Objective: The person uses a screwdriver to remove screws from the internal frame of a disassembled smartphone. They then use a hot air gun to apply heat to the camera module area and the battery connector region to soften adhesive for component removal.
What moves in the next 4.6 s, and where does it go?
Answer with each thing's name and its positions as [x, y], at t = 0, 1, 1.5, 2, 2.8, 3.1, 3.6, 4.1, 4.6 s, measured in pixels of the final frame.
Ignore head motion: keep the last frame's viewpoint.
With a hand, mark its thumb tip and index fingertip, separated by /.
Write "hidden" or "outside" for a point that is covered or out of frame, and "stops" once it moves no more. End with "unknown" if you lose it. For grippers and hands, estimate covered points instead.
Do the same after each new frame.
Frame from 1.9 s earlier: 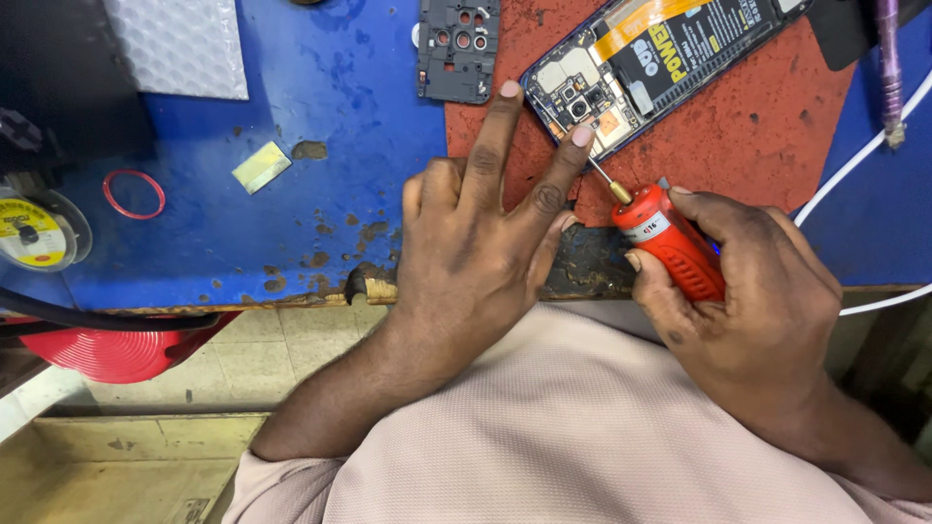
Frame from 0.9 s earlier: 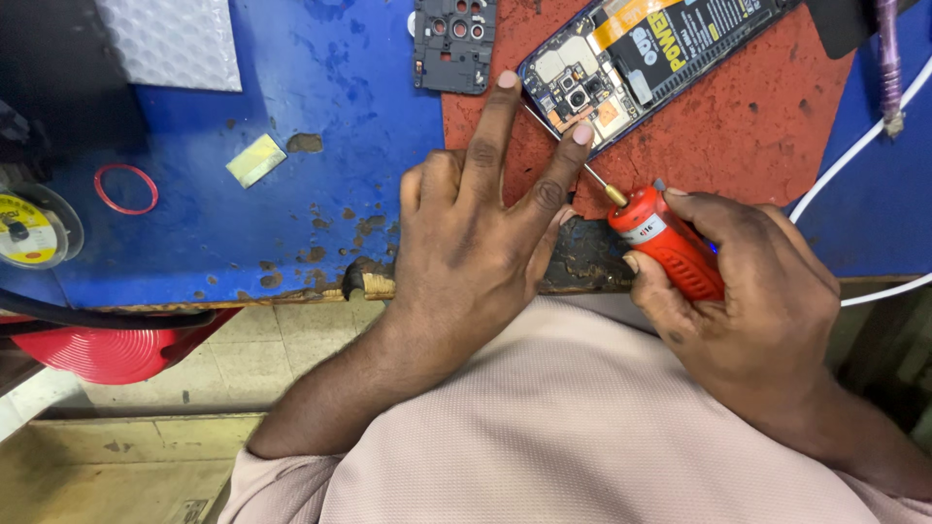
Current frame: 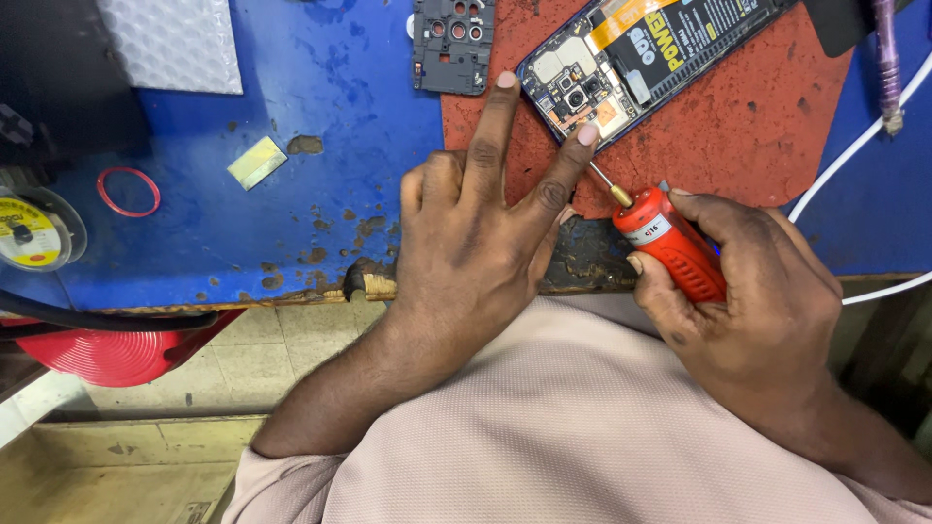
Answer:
opened smartphone: [654, 51] [652, 50] [654, 46] [652, 42] [652, 37] [664, 17] stops
left hand: [552, 208]/[580, 142] [552, 204]/[583, 135] [552, 202]/[585, 136] [552, 203]/[585, 134] [555, 202]/[588, 133] [558, 208]/[599, 130] stops
right hand: [634, 258]/[686, 201] [642, 268]/[690, 213] [643, 266]/[693, 212] [648, 269]/[695, 212] [652, 265]/[701, 207] [648, 253]/[693, 188] [644, 255]/[695, 194] [647, 259]/[698, 200] [650, 261]/[701, 203]

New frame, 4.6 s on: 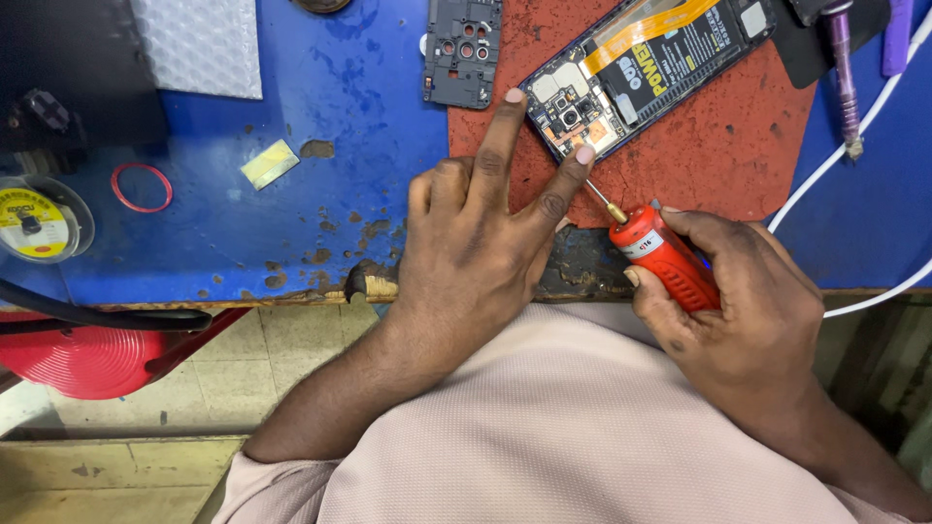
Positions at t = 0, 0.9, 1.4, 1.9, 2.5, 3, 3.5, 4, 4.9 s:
red rotary tool with thin metal tip: [663, 258] [659, 260] [667, 283] [652, 306] [683, 260] [681, 260] [683, 264] stops
left hand: [548, 219]/[585, 155] [544, 221]/[581, 162] [525, 240]/[534, 212] [458, 255]/[433, 268] [499, 201]/[476, 135] [568, 248]/[589, 164] [571, 247]/[592, 170] [569, 249]/[591, 174] [569, 247]/[596, 169]
right hand: [631, 273]/[675, 221] [629, 281]/[670, 223] [640, 303]/[674, 239] [651, 335]/[645, 252] [650, 275]/[706, 241] [650, 279]/[702, 234] [649, 283]/[701, 237] [649, 286]/[702, 244] [652, 280]/[703, 233]

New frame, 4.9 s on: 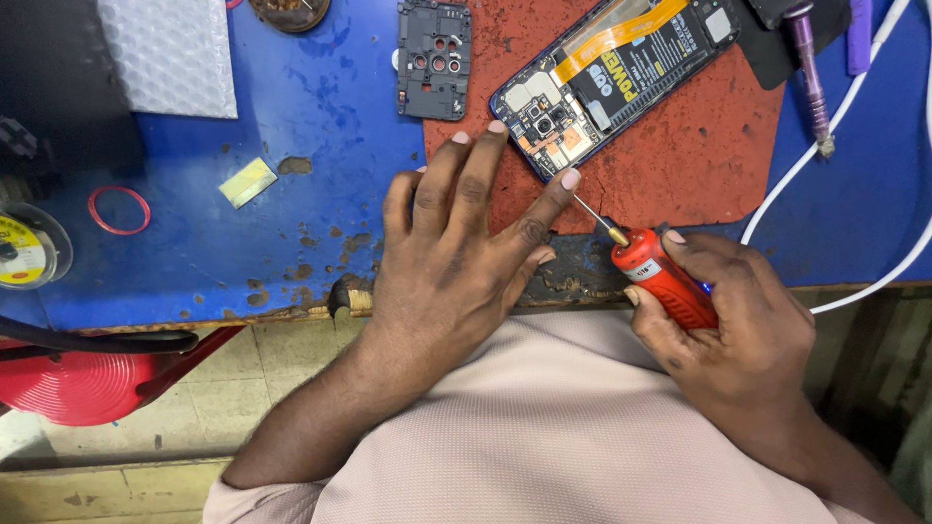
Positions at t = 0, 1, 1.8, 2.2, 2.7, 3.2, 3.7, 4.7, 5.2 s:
red rotary tool with thin metal tip: [660, 278] [654, 271] [747, 237] [802, 215] [806, 216] [799, 210] [809, 205] [822, 200] [820, 199]
opened smartphone: [613, 79] [616, 81] [618, 84] [630, 95] [581, 150] [589, 145] [579, 145] [582, 147] [595, 146]
black motherboard cover with camera holes: [434, 61] [434, 61] [430, 59] [436, 57] [417, 58] [413, 66] [401, 67] [422, 47] [422, 47]
left hand: [548, 257]/[570, 180] [551, 260]/[568, 182] [552, 202]/[521, 80] [544, 188]/[530, 109] [470, 227]/[448, 164] [478, 205]/[439, 153] [463, 213]/[435, 155] [458, 211]/[430, 149] [466, 208]/[438, 146]
right hand: [631, 290]/[679, 243] [626, 284]/[669, 230] [715, 245]/[773, 202] [771, 230]/[831, 185] [801, 226]/[836, 191] [802, 220]/[823, 189] [812, 219]/[837, 186] [819, 210]/[850, 178] [811, 212]/[845, 178]

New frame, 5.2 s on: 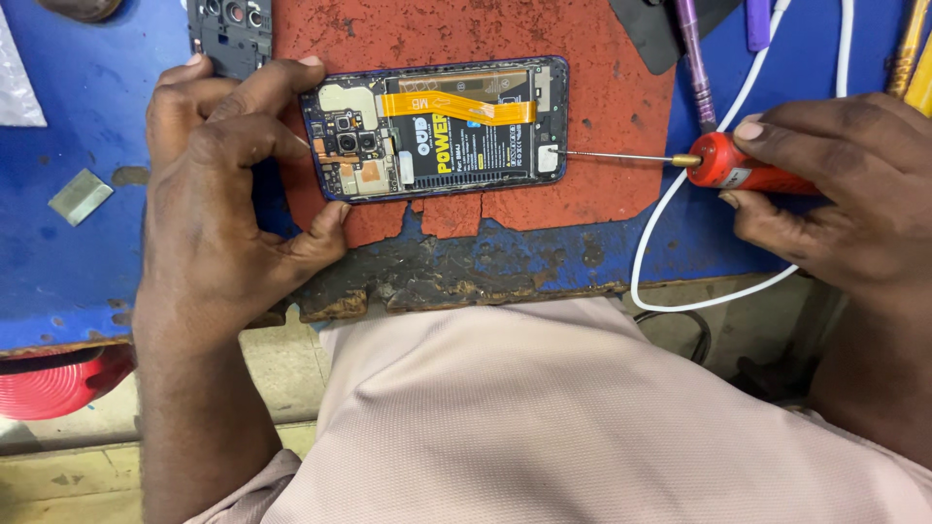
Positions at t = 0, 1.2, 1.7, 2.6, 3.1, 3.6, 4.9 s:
red rotary tool with thin metal tip: [734, 164] [751, 162] [710, 157] [698, 152] [690, 147] [768, 125] [726, 221]
opened smartphone: [435, 130] [462, 133] [455, 136] [458, 137] [459, 139] [462, 145] [462, 154]
left hand: [351, 201]/[279, 140] [406, 219]/[338, 152] [405, 226]/[345, 128] [409, 230]/[349, 133] [412, 235]/[351, 134] [398, 231]/[354, 135] [599, 189]/[569, 172]
right hand: [729, 178]/[754, 140] [717, 187]/[781, 140] [693, 173]/[729, 130] [680, 169]/[715, 122] [678, 166]/[709, 115] [731, 153]/[764, 84] [703, 240]/[725, 175]

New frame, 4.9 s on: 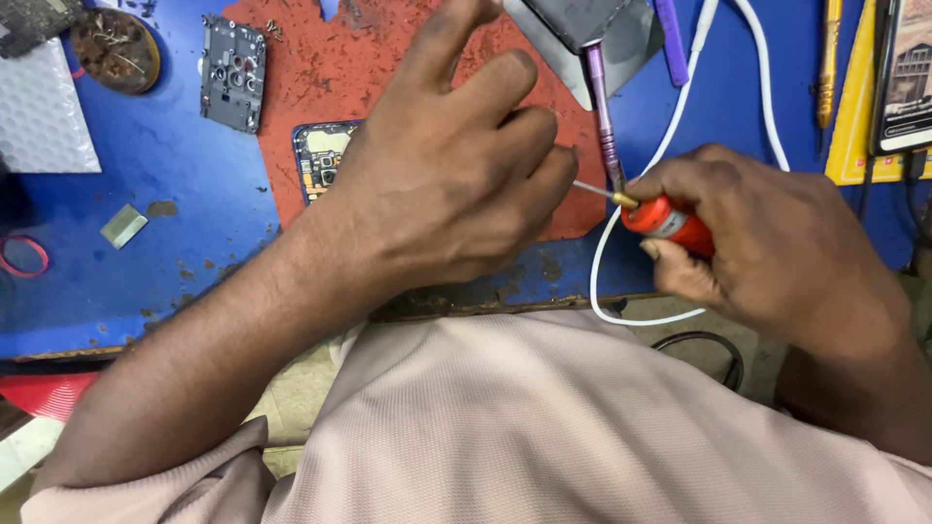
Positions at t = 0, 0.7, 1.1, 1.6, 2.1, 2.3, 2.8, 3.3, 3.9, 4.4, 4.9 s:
red rotary tool with thin metal tip: [666, 221] [770, 205] [684, 97] [808, 54] [479, 127] [484, 130] [493, 126] [509, 130] [530, 129] [541, 131] [549, 133]
opened smartphone: [328, 157] [328, 157] [328, 157] [328, 157] [388, 175] [395, 175] stops
left hand: [529, 186]/[502, 171] [302, 244]/[278, 247] [160, 193]/[150, 191] [314, 222]/[311, 186] [435, 211]/[411, 130] [455, 219]/[412, 129] [465, 220]/[417, 125] [464, 218]/[415, 123] [469, 221]/[421, 124] [466, 217]/[423, 124] [462, 213]/[437, 128]
right hand: [650, 241]/[658, 179] [698, 210]/[743, 149] [661, 128]/[710, 70] [742, 127]/[737, 126] [500, 156]/[454, 87] [503, 157]/[463, 87] [513, 160]/[477, 93] [526, 157]/[492, 95] [540, 153]/[509, 93] [546, 154]/[523, 92] [555, 158]/[536, 102]

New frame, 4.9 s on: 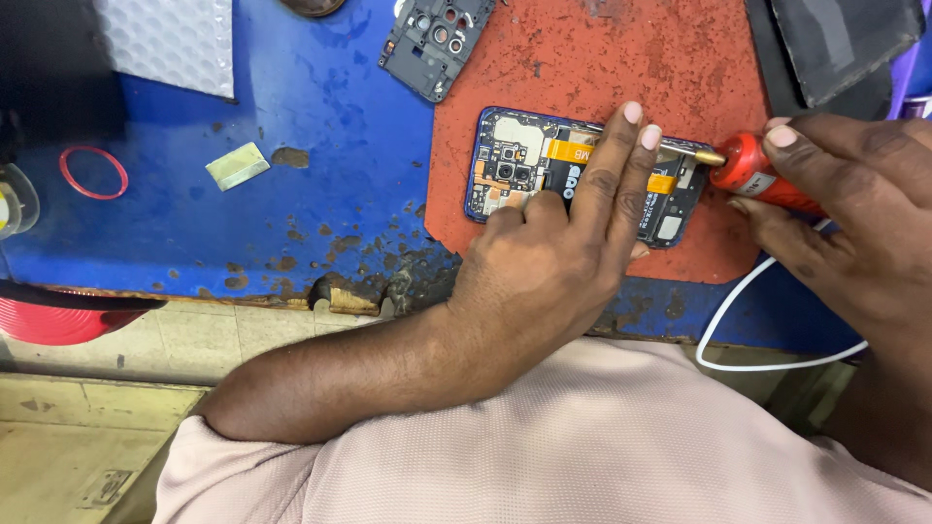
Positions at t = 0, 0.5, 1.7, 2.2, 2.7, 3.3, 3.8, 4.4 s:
red rotary tool with thin metal tip: [757, 170] [760, 172] [771, 217] [762, 227] [748, 227] [740, 223] [741, 231] [760, 259]
left hand: [619, 229]/[639, 134] [626, 225]/[651, 139] [596, 228]/[669, 140] [600, 219]/[672, 141] [624, 224]/[666, 141] [629, 229]/[662, 141] [610, 216]/[656, 155] [382, 208]/[386, 228]
right hand: [735, 194]/[774, 138] [736, 197]/[779, 143] [736, 228]/[794, 176] [727, 241]/[782, 187] [719, 234]/[773, 186] [719, 235]/[763, 183] [703, 241]/[767, 190] [741, 291]/[788, 229]

